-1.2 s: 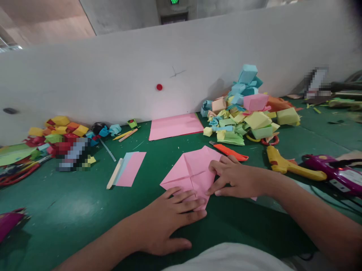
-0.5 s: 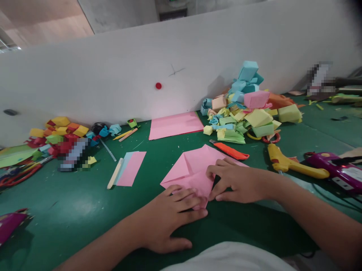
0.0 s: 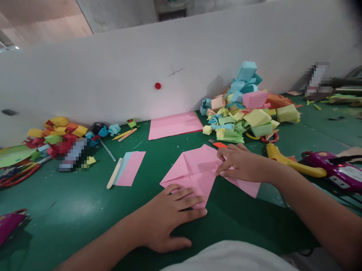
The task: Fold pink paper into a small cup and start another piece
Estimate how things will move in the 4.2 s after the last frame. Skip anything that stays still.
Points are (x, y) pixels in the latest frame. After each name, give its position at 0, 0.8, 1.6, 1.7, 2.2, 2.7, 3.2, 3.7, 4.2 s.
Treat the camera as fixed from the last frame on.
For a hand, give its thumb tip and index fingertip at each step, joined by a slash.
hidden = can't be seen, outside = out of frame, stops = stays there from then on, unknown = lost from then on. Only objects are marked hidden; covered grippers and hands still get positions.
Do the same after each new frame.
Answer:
folded pink paper: (190, 175) (183, 172) (180, 171) stops
left hand: (193, 251)/(210, 213) (189, 234)/(204, 208) (186, 226)/(200, 205) (186, 227)/(199, 205) (185, 226)/(199, 205) (189, 209)/(195, 194) (188, 198)/(191, 201) (176, 194)/(182, 196) (152, 173)/(152, 178)
right hand: (219, 172)/(218, 177) (220, 194)/(213, 197) (216, 187)/(208, 189) (215, 186)/(208, 187) (207, 185)/(206, 189) (208, 187)/(208, 190) (197, 197)/(196, 199) (201, 191)/(205, 194) (206, 172)/(218, 185)

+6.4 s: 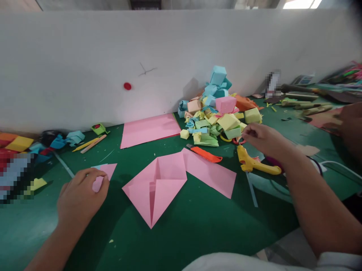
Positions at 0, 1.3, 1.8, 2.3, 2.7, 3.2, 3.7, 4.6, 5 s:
yellow hot glue gun: (251, 163) (251, 163) (251, 163) (251, 163) (252, 164) (251, 165) (251, 165) (253, 169) (254, 172)
left hand: (104, 177)/(105, 177) (112, 178)/(113, 177) (113, 178)/(113, 177) (112, 178)/(113, 178) (113, 178)/(114, 177) (115, 180)/(116, 176) (137, 198)/(144, 192) (155, 214)/(166, 194) (150, 211)/(161, 199)
right hand: (243, 135)/(245, 137) (245, 138)/(242, 138) (246, 138)/(241, 140) (244, 144)/(250, 149) (252, 172)/(255, 170) (261, 173)/(255, 172) (260, 172)/(259, 171) (226, 177)/(220, 177) (194, 202)/(175, 194)

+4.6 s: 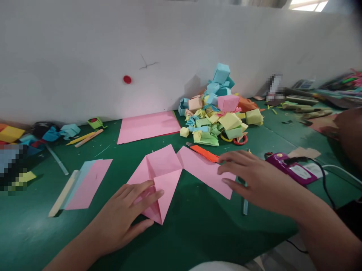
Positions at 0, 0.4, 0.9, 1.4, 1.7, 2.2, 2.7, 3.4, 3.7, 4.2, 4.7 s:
folded pink paper: (155, 179) (152, 182) (154, 182) (158, 187) (158, 186) (158, 190) (167, 189) (171, 183) (171, 183) (171, 177) (172, 177)
left hand: (150, 213)/(163, 193) (145, 210)/(157, 198) (146, 206)/(157, 186) (139, 210)/(158, 192) (136, 209)/(158, 194) (141, 224)/(155, 200) (141, 206)/(159, 196) (153, 212)/(161, 213) (154, 213)/(159, 212) (156, 211)/(161, 213) (157, 213)/(167, 208)
right hand: (226, 177)/(220, 177) (191, 202)/(172, 193) (189, 208)/(172, 202) (200, 178)/(182, 172) (196, 177)/(185, 175) (193, 185)/(187, 187) (186, 208)/(183, 212) (185, 217)/(171, 201) (190, 209)/(189, 210) (182, 190)/(184, 192) (183, 185)/(181, 184)

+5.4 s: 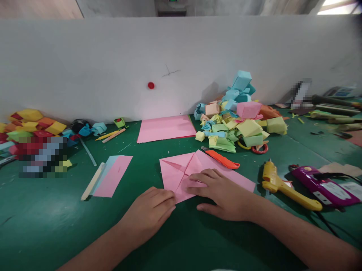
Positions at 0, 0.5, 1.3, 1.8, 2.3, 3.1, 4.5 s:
folded pink paper: (184, 175) (184, 175) (184, 175) (185, 175) (185, 175) (186, 177) (189, 190)
left hand: (174, 206)/(180, 203) (172, 210)/(178, 206) (171, 215)/(180, 207) (171, 213)/(179, 208) (170, 213)/(178, 208) (170, 214)/(178, 208) (173, 215)/(181, 213)
right hand: (198, 209)/(186, 192) (200, 202)/(185, 189) (196, 219)/(180, 198) (194, 223)/(181, 203) (214, 200)/(199, 197) (234, 196)/(225, 204) (209, 229)/(189, 192)

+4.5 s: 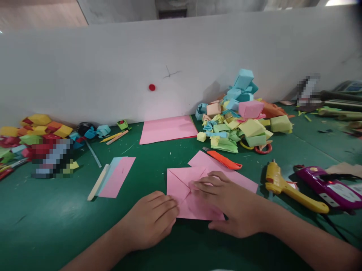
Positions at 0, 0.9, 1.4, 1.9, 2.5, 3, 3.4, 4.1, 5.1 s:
folded pink paper: (190, 191) (181, 188) (181, 190) (182, 191) (180, 186) (179, 185) (176, 187) (177, 186) (173, 186)
left hand: (174, 217)/(182, 214) (171, 211)/(176, 208) (176, 223)/(187, 213) (173, 232)/(183, 195) (161, 192)/(169, 185) (161, 192)/(166, 188) (159, 204)/(157, 211) (169, 190)/(171, 187) (158, 198)/(164, 184)
right hand: (210, 230)/(190, 193) (209, 193)/(199, 193) (210, 191)/(199, 193) (206, 196)/(199, 196) (205, 195)/(200, 195) (203, 183)/(194, 185) (201, 189)/(195, 191) (200, 184)/(195, 183) (193, 214)/(178, 193)

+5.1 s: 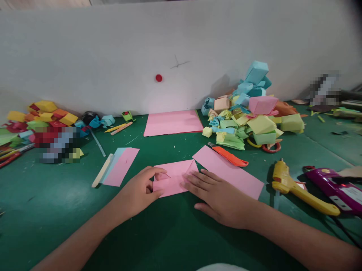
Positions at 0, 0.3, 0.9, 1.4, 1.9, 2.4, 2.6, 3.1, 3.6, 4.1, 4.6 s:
left hand: (161, 189)/(167, 176) (160, 189)/(166, 189) (159, 199)/(170, 194) (157, 200)/(165, 193) (157, 191)/(160, 187) (158, 206)/(165, 200) (154, 218)/(164, 198) (149, 211)/(162, 195) (163, 178)/(173, 160) (166, 178)/(175, 161) (172, 172)/(180, 165)
right hand: (196, 206)/(181, 185) (194, 210)/(181, 185) (195, 214)/(183, 186) (194, 213)/(183, 185) (194, 213)/(183, 185) (195, 213)/(183, 184) (195, 215)/(183, 185) (197, 217)/(185, 185) (183, 179)/(190, 182) (185, 183)/(183, 174) (188, 183)/(186, 184)

